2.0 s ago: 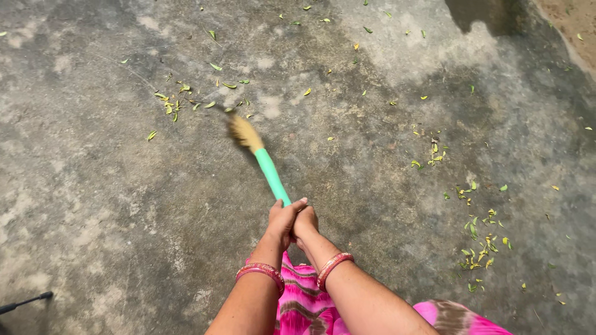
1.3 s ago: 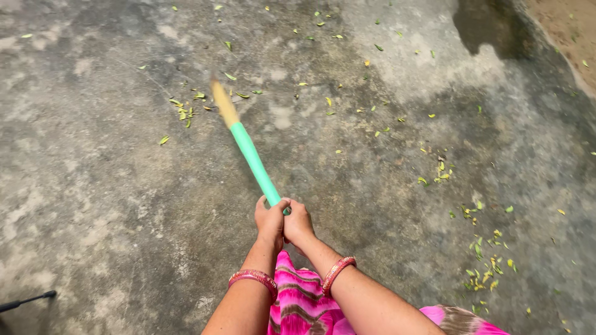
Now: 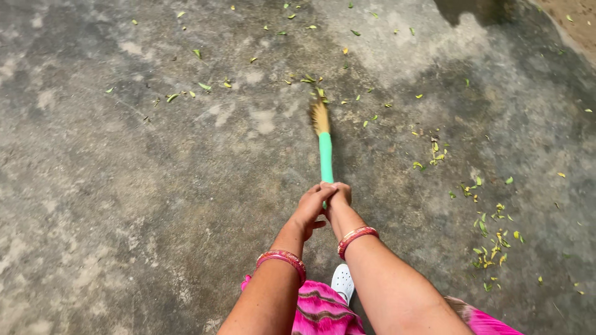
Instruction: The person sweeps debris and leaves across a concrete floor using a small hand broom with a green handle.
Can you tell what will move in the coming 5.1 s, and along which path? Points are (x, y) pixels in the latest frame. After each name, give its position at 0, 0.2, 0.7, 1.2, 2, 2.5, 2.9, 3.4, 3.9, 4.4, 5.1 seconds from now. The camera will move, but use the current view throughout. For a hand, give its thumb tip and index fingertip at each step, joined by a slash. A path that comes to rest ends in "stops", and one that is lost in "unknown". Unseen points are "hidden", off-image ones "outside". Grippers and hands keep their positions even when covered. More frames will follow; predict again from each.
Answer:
hand broom with green handle: (325, 147) (372, 153) (365, 163) (404, 206) (351, 148) (220, 116) (167, 135) (278, 103) (242, 69) (172, 73) (324, 40)
left hand: (333, 187)/(332, 187) (368, 194)/(363, 193) (396, 222)/(392, 225) (458, 250)/(446, 257) (384, 203)/(379, 199) (272, 166)/(268, 163) (223, 165)/(222, 165) (280, 148)/(285, 148) (270, 138)/(259, 131) (219, 113)/(219, 111) (319, 90)/(320, 91)
right hand: (327, 181)/(324, 184) (356, 189)/(353, 192) (389, 228)/(383, 222) (433, 251)/(426, 257) (387, 215)/(382, 201) (268, 172)/(266, 163) (217, 170)/(215, 167) (275, 150)/(272, 153) (259, 135)/(258, 134) (215, 111)/(215, 113) (314, 80)/(312, 83)

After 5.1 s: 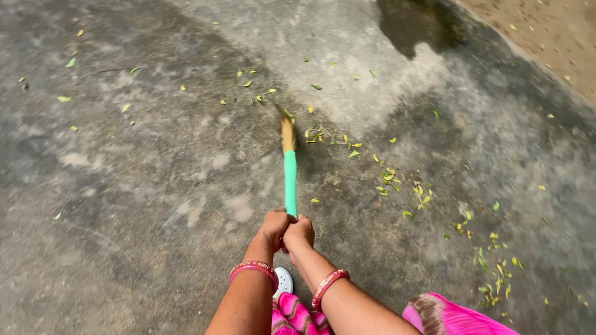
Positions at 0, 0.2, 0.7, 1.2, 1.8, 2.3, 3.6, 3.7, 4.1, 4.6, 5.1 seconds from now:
hand broom with green handle: (290, 165) (328, 155) (288, 171) (344, 169) (194, 134) (144, 140) (224, 87) (234, 87) (330, 96) (364, 71) (313, 51)
left hand: (295, 219)/(296, 215) (319, 215)/(316, 203) (314, 221)/(316, 218) (340, 226)/(339, 216) (238, 179)/(238, 181) (185, 176)/(188, 179) (244, 135)/(244, 135) (252, 131)/(252, 129) (317, 140)/(314, 136) (351, 126)/(343, 119) (326, 95)/(324, 101)
right hand: (288, 219)/(285, 223) (317, 214)/(313, 218) (315, 225)/(311, 227) (330, 227)/(329, 228) (230, 190)/(228, 183) (179, 181)/(178, 177) (241, 134)/(243, 130) (248, 132)/(251, 127) (317, 138)/(313, 137) (348, 121)/(351, 120) (324, 92)/(319, 93)

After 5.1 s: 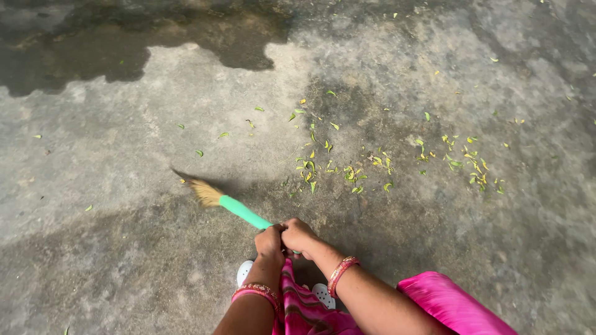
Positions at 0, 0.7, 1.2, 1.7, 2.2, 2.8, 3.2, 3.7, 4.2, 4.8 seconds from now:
hand broom with green handle: (234, 207) (215, 156) (240, 148) (183, 130) (212, 113) (270, 52) (255, 50) (254, 64) (290, 117) (285, 207)
left hand: (280, 225)/(282, 228) (257, 196)/(242, 192) (257, 185)/(262, 184) (231, 167)/(216, 165) (251, 139)/(251, 143) (285, 101)/(275, 96) (265, 77)/(267, 82) (257, 95)/(260, 97) (260, 151)/(273, 142) (252, 205)/(260, 211)
right hand: (282, 235)/(277, 236) (252, 203)/(251, 197) (258, 190)/(254, 193) (227, 168)/(222, 167) (246, 142)/(244, 146) (279, 100)/(275, 100) (259, 78)/(256, 82) (246, 99)/(243, 104) (250, 147)/(248, 145) (250, 200)/(253, 206)

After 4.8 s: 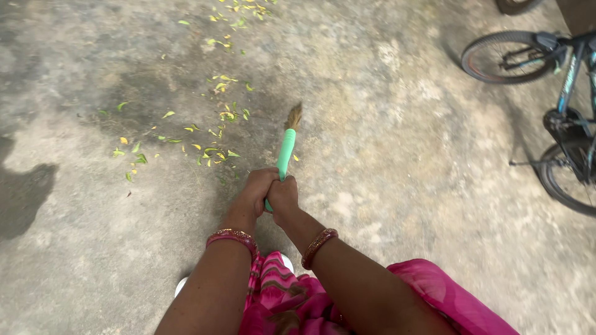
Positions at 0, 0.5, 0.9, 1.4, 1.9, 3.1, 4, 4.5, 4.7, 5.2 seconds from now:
hand broom with green handle: (287, 147) (254, 198) (157, 186) (121, 156) (152, 216) (204, 190) (203, 129) (245, 166) (222, 144) (162, 99)
left hand: (279, 176)/(284, 172) (243, 210)/(244, 215) (154, 212)/(165, 204) (126, 202)/(135, 189) (135, 223)/(144, 228) (183, 210)/(198, 206) (191, 170)/(197, 162) (234, 175)/(235, 180) (214, 165)/(219, 172) (192, 143)/(188, 137)
right hand: (272, 178)/(276, 180) (231, 210)/(228, 214) (149, 216)/(147, 223) (108, 209)/(116, 204) (118, 222)/(115, 228) (179, 211)/(181, 215) (181, 172)/(190, 172) (224, 177)/(224, 184) (207, 168)/(205, 173) (180, 145)/(185, 150)

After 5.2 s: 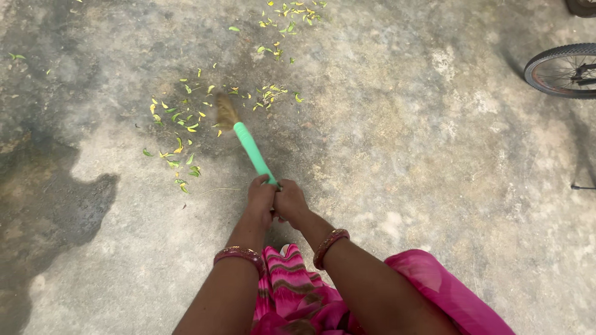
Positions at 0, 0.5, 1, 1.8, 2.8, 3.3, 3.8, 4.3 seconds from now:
hand broom with green handle: (248, 141) (327, 140) (267, 135) (261, 85) (199, 75) (285, 76) (219, 61) (266, 18)
left hand: (275, 187)/(266, 175) (315, 171)/(319, 168) (275, 166)/(275, 174) (263, 129)/(267, 129) (231, 104)/(228, 109) (278, 100)/(281, 110) (256, 82)/(257, 96) (288, 53)/(288, 63)
right hand: (267, 192)/(269, 195) (305, 176)/(312, 176) (262, 171)/(259, 172) (254, 145)/(265, 141) (226, 122)/(230, 117) (278, 114)/(276, 119) (252, 100)/(255, 95) (280, 69)/(286, 67)

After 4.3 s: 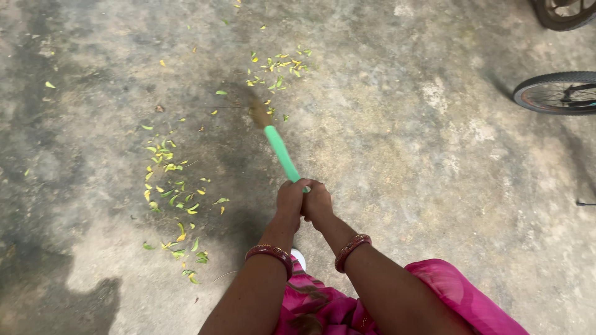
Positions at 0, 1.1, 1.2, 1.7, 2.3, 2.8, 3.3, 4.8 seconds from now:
hand broom with green handle: (277, 142) (236, 155) (245, 142) (325, 112) (230, 113) (279, 70) (301, 81) (351, 81)
left hand: (306, 181)/(306, 185) (281, 172)/(278, 182) (287, 167)/(284, 172) (335, 143)/(334, 151) (271, 126)/(274, 139) (294, 106)/(295, 114) (306, 100)/(306, 113) (335, 87)/(334, 99)
right hand: (299, 195)/(303, 185) (281, 185)/(280, 179) (287, 179)/(286, 171) (328, 153)/(329, 154) (271, 136)/(267, 135) (289, 122)/(292, 117) (303, 113)/(300, 118) (336, 103)/(331, 109)

